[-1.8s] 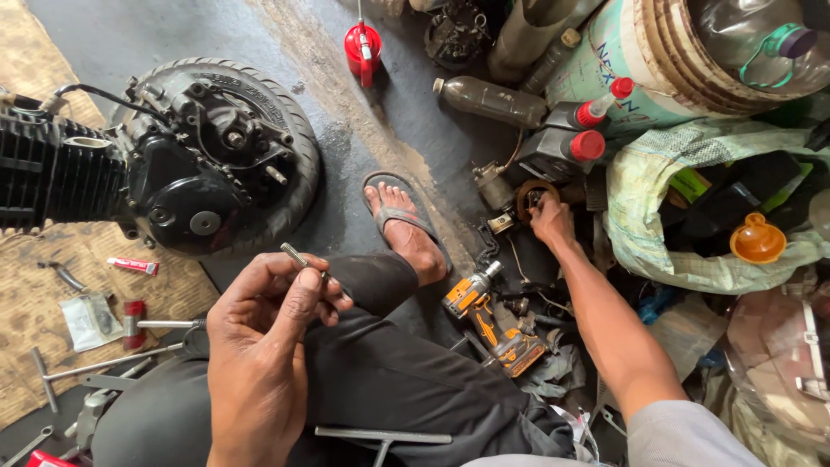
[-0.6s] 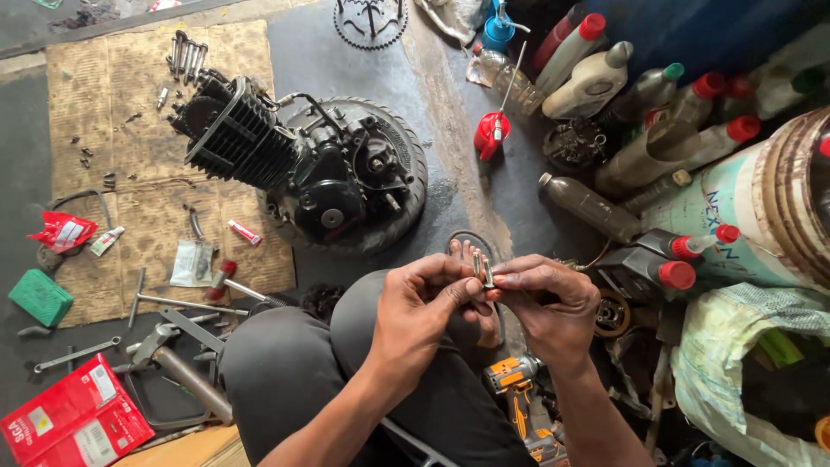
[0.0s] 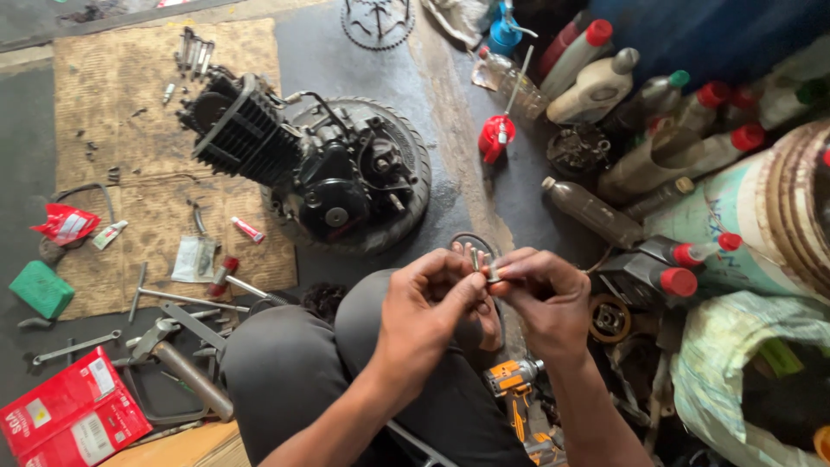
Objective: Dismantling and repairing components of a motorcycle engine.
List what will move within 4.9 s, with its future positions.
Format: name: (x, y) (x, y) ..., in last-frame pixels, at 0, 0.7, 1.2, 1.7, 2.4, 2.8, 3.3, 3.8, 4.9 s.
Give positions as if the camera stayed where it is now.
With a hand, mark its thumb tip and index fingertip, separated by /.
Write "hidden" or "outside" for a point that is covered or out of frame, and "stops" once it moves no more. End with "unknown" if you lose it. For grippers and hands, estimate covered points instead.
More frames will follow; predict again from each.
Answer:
steel bolt: (475, 261) (475, 286) (482, 286) (476, 279) (443, 249) hidden hidden hidden (280, 264)
steel bolt: (492, 269) (365, 151) (366, 149) (362, 156) (419, 180) hidden hidden hidden (295, 264)
left hand: (483, 280)/(484, 285) (473, 311)/(464, 304) (475, 310)/(469, 309) (474, 304)/(464, 301) (453, 265)/(450, 264) (455, 260)/(444, 269) (241, 232)/(260, 234) (336, 223)/(339, 232) (288, 284)/(294, 270)
right hand: (486, 287)/(498, 275) (374, 149)/(373, 146) (367, 146)/(369, 141) (362, 155)/(371, 152) (431, 167)/(424, 175) (486, 231)/(469, 224) (527, 232)/(511, 223) (503, 225)/(510, 214) (323, 272)/(307, 268)

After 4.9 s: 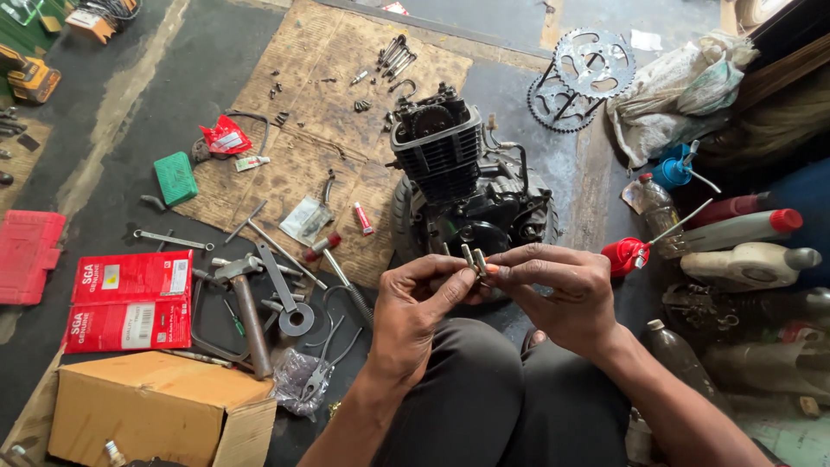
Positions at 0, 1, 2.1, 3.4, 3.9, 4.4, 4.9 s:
steel bolt: (467, 256) (413, 325) (421, 323) (416, 259) (413, 262) (420, 268) (421, 264)
steel bolt: (446, 249) hidden hidden hidden (404, 255) (411, 256) (411, 252)
left hand: (467, 276)/(475, 266) (417, 332)/(423, 338) (424, 328)/(427, 334) (421, 275)/(426, 255) (417, 267)/(423, 252) stops
right hand: (498, 281)/(494, 272) (452, 239)/(439, 237) (447, 230)/(436, 225) (438, 268)/(430, 250) (430, 265)/(427, 248) (427, 269)/(422, 246) (428, 263)/(425, 241)

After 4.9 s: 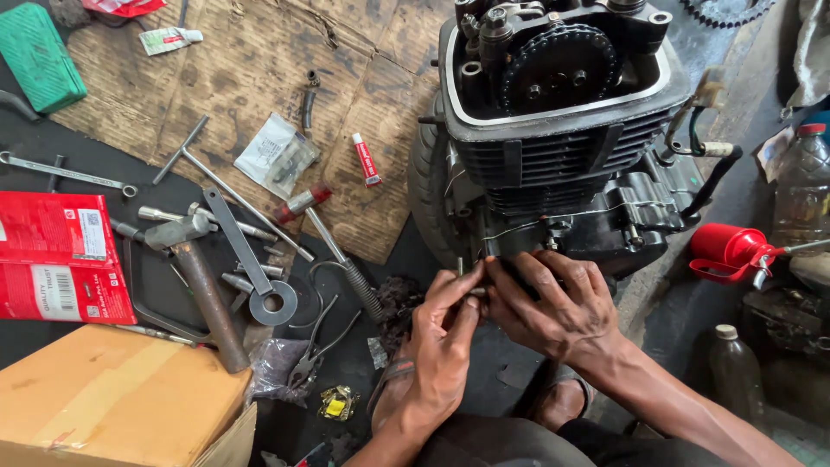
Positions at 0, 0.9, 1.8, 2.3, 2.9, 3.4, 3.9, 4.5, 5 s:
steel bolt: (476, 292) (472, 236) hidden hidden hidden (611, 358) outside outside outside
steel bolt: (460, 266) hidden hidden hidden hidden hidden outside outside outside
left hand: (475, 299)/(488, 266) (492, 236)/(483, 257) (466, 190)/(460, 209) (471, 196)/(466, 211) (476, 202)/(468, 215) (605, 359)/(637, 357) outside outside outside
right hand: (487, 291)/(490, 261) (602, 318)/(607, 307) (700, 462)/(696, 449) outside outside outside outside outside outside

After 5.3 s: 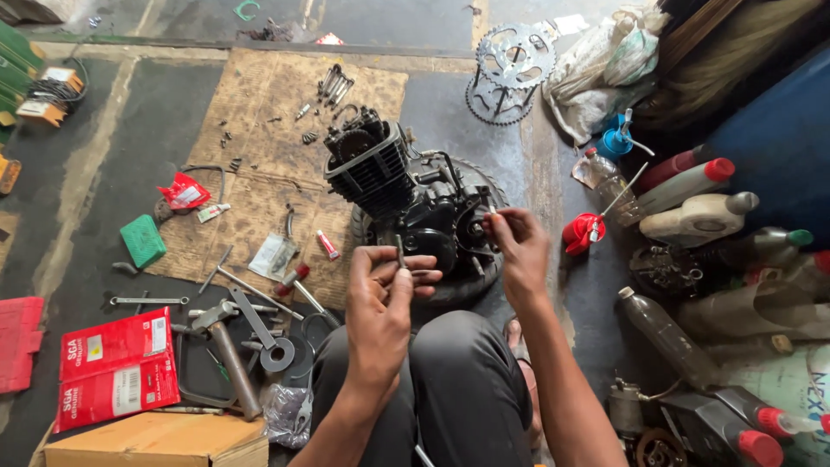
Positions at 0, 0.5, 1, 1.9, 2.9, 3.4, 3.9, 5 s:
steel bolt: (399, 252) (400, 249) (408, 252) (416, 248) (447, 260) (451, 212) (453, 184) hidden
steel bolt: (490, 205) (457, 200) (453, 197) (443, 199) (457, 259) (531, 243) (568, 260) (499, 237)
left hand: (405, 266)/(403, 253) (403, 267)/(402, 254) (411, 268)/(409, 256) (420, 265)/(415, 253) (441, 284)/(445, 282) (444, 220)/(452, 215) (443, 181)/(447, 177) (454, 185)/(447, 181)
right hand: (497, 217)/(496, 213) (467, 202)/(463, 199) (457, 198)/(458, 196) (448, 195)/(450, 194) (459, 279)/(465, 273) (537, 256)/(537, 246) (582, 272)/(577, 265) (510, 245)/(506, 241)

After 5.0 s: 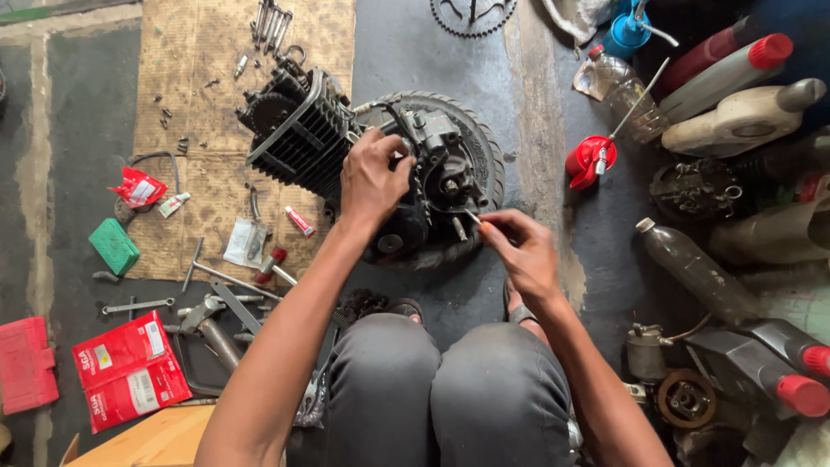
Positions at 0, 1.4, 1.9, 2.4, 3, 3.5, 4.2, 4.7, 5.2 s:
steel T-handle socket wrench: outside outside outside outside (450, 346) (444, 317) (434, 315) (471, 300) (464, 317)
left hand: (411, 159)/(402, 154) (390, 165)/(380, 137) unknown
right hand: (487, 226)/(483, 219) (433, 237)/(443, 226) (439, 237)/(451, 222) outside (502, 411)/(500, 386) (493, 385)/(489, 350) (493, 375)/(480, 342) (546, 371)/(557, 328) (527, 404)/(531, 359)

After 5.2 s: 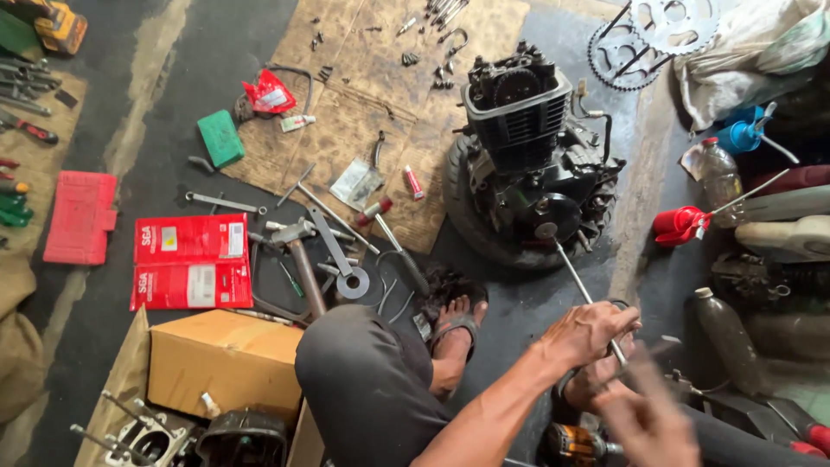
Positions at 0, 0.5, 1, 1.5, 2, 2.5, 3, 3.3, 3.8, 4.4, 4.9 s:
left hand: (630, 337)/(630, 325) (618, 342)/(623, 325) (631, 326)/(632, 302) (631, 339)/(634, 300) (616, 325)/(627, 298) (623, 340)/(629, 302) (621, 327)/(634, 305) (613, 333)/(624, 310) (612, 325)/(617, 294) (563, 281)/(560, 277) (581, 286)/(585, 285)
right hand: (623, 392)/(638, 354) (602, 409)/(619, 371) (623, 392)/(628, 350) (615, 414)/(620, 371) (628, 398)/(646, 357) (605, 407)/(611, 366) (598, 412)/(610, 371) (604, 413)/(623, 368) (591, 352)/(610, 323) (613, 324)/(633, 318) (597, 340)/(599, 325)

